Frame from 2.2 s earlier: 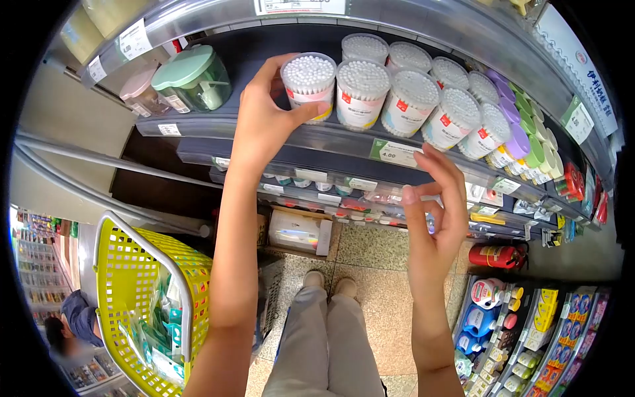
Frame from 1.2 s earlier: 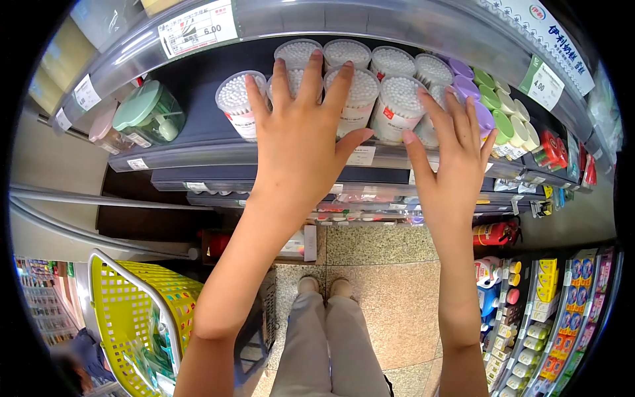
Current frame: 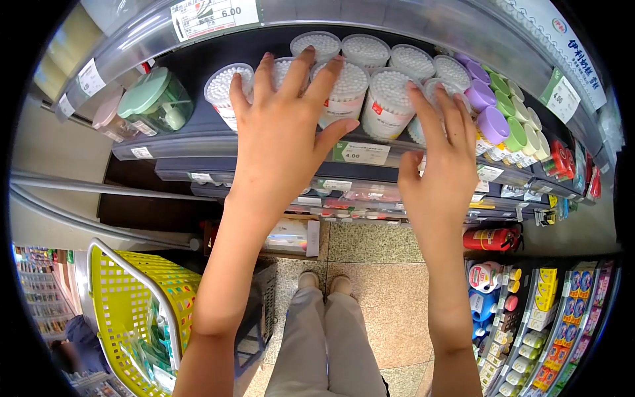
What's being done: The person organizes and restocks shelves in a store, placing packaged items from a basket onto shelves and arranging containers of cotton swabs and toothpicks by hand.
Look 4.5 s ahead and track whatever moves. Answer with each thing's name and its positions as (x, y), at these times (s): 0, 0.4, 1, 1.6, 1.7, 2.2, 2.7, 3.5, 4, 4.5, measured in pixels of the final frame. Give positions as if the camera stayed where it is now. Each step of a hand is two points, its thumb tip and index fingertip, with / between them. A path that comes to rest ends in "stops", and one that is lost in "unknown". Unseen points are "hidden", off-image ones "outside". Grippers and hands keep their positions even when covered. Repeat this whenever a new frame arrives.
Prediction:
cotton swab tub with pink label: (228, 94) (232, 92) (230, 90) (230, 90) (230, 90) (230, 90) (230, 90) (230, 90) (243, 89) (240, 93)
clear cotton swab tub: (316, 48) (316, 48) (313, 48) (292, 46) (287, 46) (284, 46) (276, 49) (266, 51) stops
clear cotton swab tub: (365, 52) (365, 52) (365, 51) (345, 49) (341, 49) (336, 48) (329, 49) (317, 48) stops
clear cotton swab tub: (411, 63) (411, 63) (411, 63) (390, 58) (387, 57) (365, 52) stops
clear cotton swab tub: (450, 72) (450, 72) (449, 70) (434, 63) (431, 62) (425, 63) (421, 62) (413, 61) stops
left hand: (339, 118)/(339, 61) (347, 122)/(340, 61) (405, 101)/(368, 42) (385, 93)/(344, 39) (383, 95)/(339, 40) (375, 97)/(337, 38) (365, 100)/(332, 40) (348, 106)/(319, 41) (310, 126)/(224, 62) (308, 124)/(215, 83)
right hand: (423, 152)/(413, 89) (425, 152)/(418, 90) (428, 87)/(436, 64) (417, 78)/(412, 58) (414, 78)/(407, 57) (439, 76)/(424, 55) (423, 82)/(416, 56) (456, 93)/(454, 61) (407, 139)/(471, 103) (401, 133)/(466, 104)

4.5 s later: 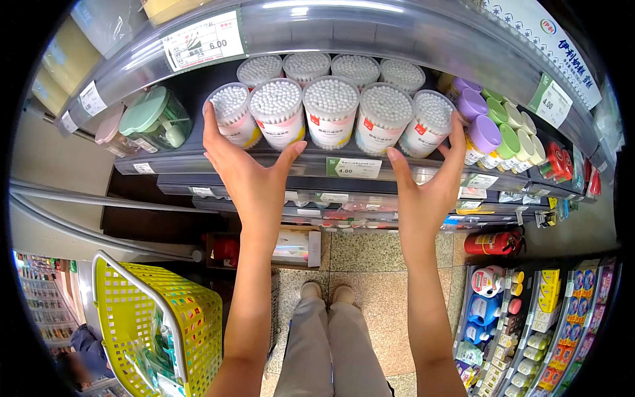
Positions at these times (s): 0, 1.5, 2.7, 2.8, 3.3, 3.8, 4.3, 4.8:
cotton swab tub with pale label: (427, 124) (448, 128) hidden hidden hidden (461, 152) stops
purple-lidded toothpick jar: (470, 107) (470, 107) (470, 107) (470, 107) (474, 108) (460, 99) (463, 102) (467, 106)
left hand: (301, 142)/(211, 105) (449, 154)/(455, 104) (486, 147)/(493, 121) (485, 147)/(491, 121) (488, 141)/(487, 108) (484, 111)/(466, 82) (477, 101)/(455, 78) (468, 152)/(475, 97)
right hand: (390, 148)/(455, 116) (446, 198)/(487, 168) (471, 187)/(494, 161) (469, 186)/(492, 161) (462, 190)/(488, 163) stops

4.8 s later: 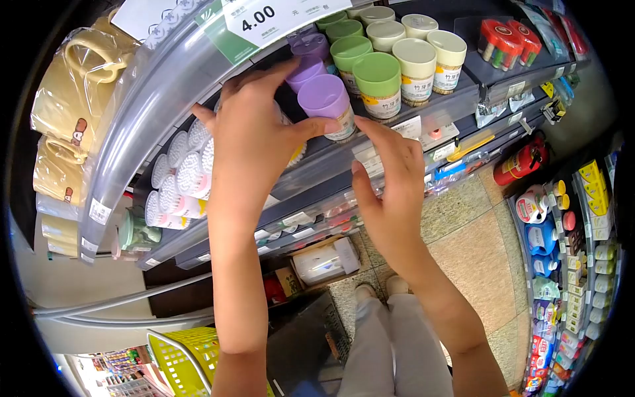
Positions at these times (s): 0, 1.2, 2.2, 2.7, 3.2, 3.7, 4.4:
cotton swab tub with pink label: (165, 211) (159, 215) (160, 218) (155, 223) (151, 227) (147, 226) (146, 219)
cotton swab tub with pink label: (181, 198) hidden hidden hidden hidden hidden (152, 216)
cotton swab tub with pink label: (195, 177) (201, 175) (193, 173) (186, 178) (179, 184) (176, 197) (176, 199)
cotton swab tub with pale label: (219, 157) (219, 157) (214, 172) (208, 178) (204, 182) (194, 189) hidden
cotton swab tub with pale label: (290, 144) (241, 147) (234, 159) (226, 169) (220, 175) (204, 184) (204, 175)
clear cotton swab tub: (161, 171) hidden (149, 187) (145, 193) (141, 198) (135, 203) (132, 207)
clear cotton swab tub: (179, 149) (178, 154) (171, 158) (165, 166) (160, 172) (155, 179) (155, 179)
clear cotton swab tub: (200, 132) (200, 132) (200, 132) (200, 132) (200, 132) (200, 132) (186, 141)
clear cotton swab tub: (231, 105) (231, 105) (215, 117) (208, 122) (204, 126) (194, 134) (199, 132)
purple-lidded toothpick jar: (326, 106) (354, 94) stops
left hand: (328, 126)/(294, 66) (187, 167)/(160, 159) (178, 179)/(163, 164) (171, 184)/(158, 171) (166, 187)/(152, 176) (155, 198)/(138, 191) (158, 220)/(138, 210)
right hand: (361, 167)/(360, 120) (216, 153)/(214, 104) (198, 163)/(198, 126) (189, 171)/(191, 134) (184, 182)/(187, 138) (167, 191)/(168, 147) (153, 219)/(151, 180)

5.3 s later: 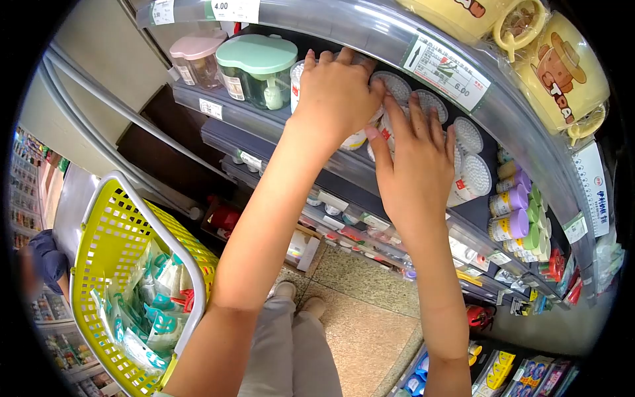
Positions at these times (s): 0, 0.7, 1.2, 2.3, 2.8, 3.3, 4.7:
cotton swab tub with pink label: (355, 127) (359, 110) (354, 117) stops
green and white price tag: (428, 211) (428, 211) (428, 211) (428, 214) (427, 212) (422, 210) (359, 171)
left hand: (376, 83)/(366, 65) (366, 118)/(367, 87) (376, 153)/(391, 118) (410, 216)/(409, 199) (409, 202)/(403, 196) (401, 204)/(402, 185) (330, 188)/(335, 163)
right hand: (371, 129)/(390, 96) (421, 160)/(426, 122) (468, 206)/(472, 174) (444, 224)/(451, 222) (446, 217)/(453, 218) (443, 214)/(445, 208) (382, 178)/(383, 174)

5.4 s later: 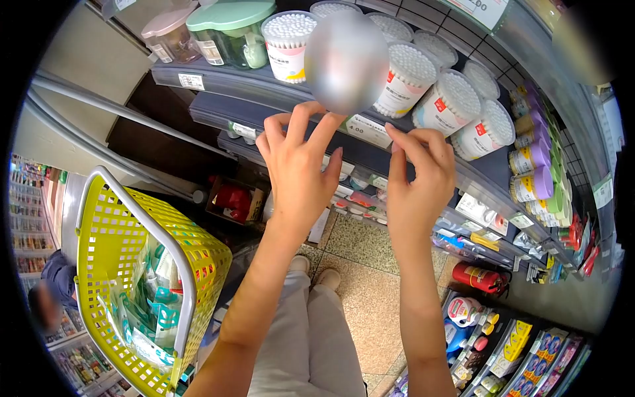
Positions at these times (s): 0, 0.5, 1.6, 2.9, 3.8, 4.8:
purple-lidded toothpick jar: (532, 185) (532, 185) (534, 182) (511, 158) (519, 166) (521, 162)
purple-lidded toothpick jar: (529, 157) (529, 157) (529, 157) (529, 157) (529, 156) (512, 121)
left hand: (332, 155)/(344, 112) (340, 164)/(349, 114) (540, 201)/(544, 172) (519, 165)/(525, 143) (512, 182)/(542, 149) (490, 210)/(535, 171)
right hand: (398, 153)/(390, 129) (398, 174)/(400, 128) (526, 265)/(542, 255) (532, 238)/(548, 224) (535, 164)/(547, 142) (518, 132)/(520, 112)

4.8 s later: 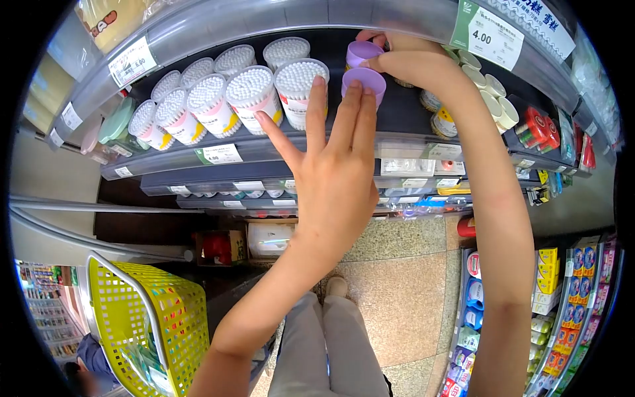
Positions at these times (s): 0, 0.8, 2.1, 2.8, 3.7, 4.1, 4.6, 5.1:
purple-lidded toothpick jar: hidden hidden (388, 40) (352, 42) (347, 43) (351, 49) stops
purple-lidded toothpick jar: (405, 42) (405, 42) (405, 42) (405, 42) (405, 42) (405, 42) (405, 51) (392, 47)
left hand: (344, 163)/(366, 92) (345, 163)/(366, 93) (370, 150)/(359, 107) (370, 148)/(356, 107) (372, 149)/(361, 106) (363, 159)/(367, 84) (429, 56)/(422, 26) (418, 49)/(419, 31)
right hand: (364, 66)/(364, 44) (357, 61)/(357, 44) (375, 52)/(381, 30) (345, 41)/(350, 40) (330, 47)/(343, 39) (395, 83)/(401, 51) (428, 256)/(444, 209) (446, 268)/(464, 229)

